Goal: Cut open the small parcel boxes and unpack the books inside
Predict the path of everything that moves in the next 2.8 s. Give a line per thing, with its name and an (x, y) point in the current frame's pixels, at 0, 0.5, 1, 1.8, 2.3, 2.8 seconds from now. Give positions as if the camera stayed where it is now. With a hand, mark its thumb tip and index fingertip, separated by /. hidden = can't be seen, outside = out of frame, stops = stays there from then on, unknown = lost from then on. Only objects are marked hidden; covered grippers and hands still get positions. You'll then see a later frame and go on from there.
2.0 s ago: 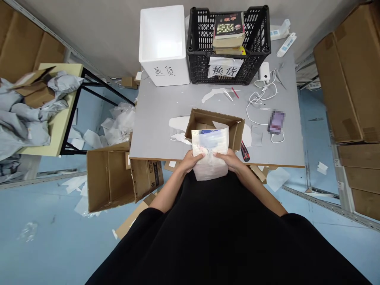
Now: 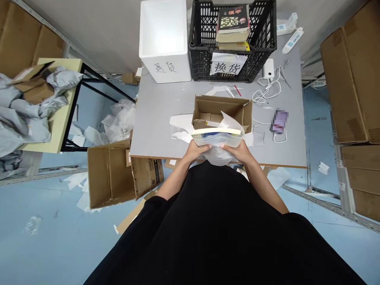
paperback book with cream and blue cover: (216, 138) (207, 156) (214, 146) (214, 130) (213, 139) (214, 139)
white foam wrapping sheet: (220, 144) (209, 159) (213, 152) (214, 136) (213, 145) (214, 143)
opened small cardboard box: (222, 114) (222, 114) (224, 106) (227, 93) stops
left hand: (212, 147)/(211, 139) (212, 139)/(216, 137) unknown
right hand: (220, 149)/(220, 141) (214, 164)/(213, 155) (217, 148)/(216, 145) (214, 136)/(216, 133) (215, 145)/(218, 142) unknown

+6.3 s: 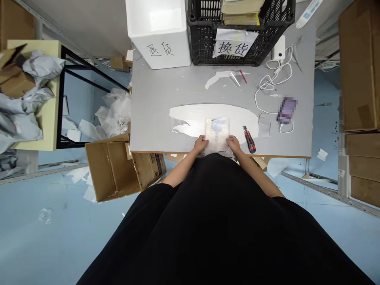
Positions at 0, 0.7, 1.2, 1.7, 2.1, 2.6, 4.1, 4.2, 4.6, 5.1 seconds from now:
paperback book with cream and blue cover: (217, 134) (219, 127) (210, 122) (204, 126) (199, 129) (215, 132) (217, 131) (215, 135) stops
white foam wrapping sheet: (217, 138) (220, 132) (210, 127) (213, 137) (218, 135) (235, 136) hidden hidden (237, 138) (237, 138)
left hand: (207, 141)/(206, 137) (212, 137)/(210, 132) (212, 126)/(209, 126) unknown

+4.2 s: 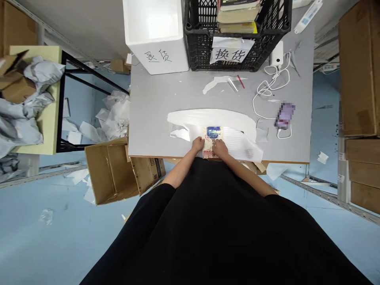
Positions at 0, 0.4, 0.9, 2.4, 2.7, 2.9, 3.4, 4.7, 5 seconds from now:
paperback book with cream and blue cover: (213, 140) (212, 140) (213, 141) (213, 141) (214, 140) (214, 140) (222, 140) (216, 138) (214, 140)
right hand: (214, 146)/(213, 144) (223, 146)/(223, 143) (222, 144)/(224, 143) (223, 148)/(224, 146) (222, 146)/(222, 146) (222, 145)/(223, 145) (235, 138)/(231, 137) (226, 140)/(224, 139) (225, 146)/(221, 141)

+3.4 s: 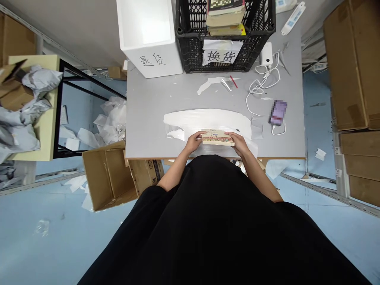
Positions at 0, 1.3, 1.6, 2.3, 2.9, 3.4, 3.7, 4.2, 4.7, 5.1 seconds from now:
paperback book with cream and blue cover: (217, 138) (212, 137) (211, 139) (213, 119) (222, 15) outside outside stops
white foam wrapping sheet: (229, 144) (229, 144) (229, 144) (229, 144) (229, 144) (229, 144) (229, 144) (211, 116) (210, 139) (198, 146)
left hand: (204, 139)/(207, 133) (205, 137)/(203, 142) (203, 144)/(203, 142) (202, 126)/(201, 120) (203, 21)/(204, 12) (212, 3)/outside (211, 8)/outside (199, 103)/(200, 101) (193, 141)/(195, 140) (190, 140)/(192, 139)
right hand: (229, 135)/(226, 135) (221, 138)/(219, 137) (221, 145)/(217, 140) (226, 123)/(224, 116) (241, 15)/(239, 3) outside outside (226, 106)/(222, 103) (215, 139)/(209, 138) (209, 139)/(205, 138)

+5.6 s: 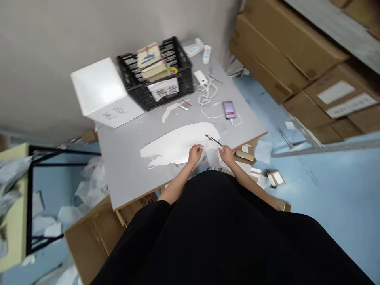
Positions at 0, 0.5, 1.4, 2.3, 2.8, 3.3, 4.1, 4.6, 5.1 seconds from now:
white foam wrapping sheet: (212, 159) (246, 181) hidden hidden hidden hidden hidden hidden hidden
larger cardboard parcel with white label: outside outside outside outside outside outside (163, 277) outside (111, 205)
left hand: (202, 150)/(204, 148) (246, 168)/(249, 169) (185, 167)/(185, 163) (141, 263)/(139, 258) (146, 261)/(144, 258) outside outside/(176, 284) outside unknown
right hand: (221, 151)/(218, 150) (263, 185)/(261, 182) (213, 159)/(213, 154) (135, 219)/(134, 215) (131, 232)/(130, 229) (143, 257)/(143, 254) (151, 278)/(145, 273) outside (98, 209)/(107, 193)

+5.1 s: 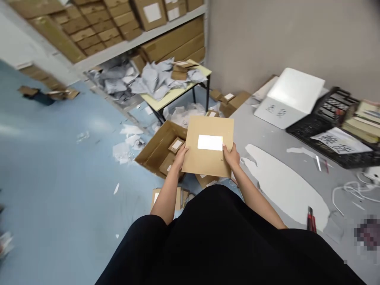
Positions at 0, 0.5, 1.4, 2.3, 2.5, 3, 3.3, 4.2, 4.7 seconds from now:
larger cardboard parcel with white label: (209, 146) (250, 145) (251, 136) stops
small flat cardboard parcel with white label: hidden hidden hidden (166, 194) (166, 194) (166, 194) (166, 195) (159, 194) (157, 179)
right hand: (224, 145)/(228, 143) (267, 150)/(269, 152) (265, 141)/(268, 143) (175, 165)/(174, 157) (155, 184)/(153, 176) (156, 194)/(153, 189) (164, 192)/(162, 188) (151, 191)/(150, 183) (155, 183)/(155, 173)

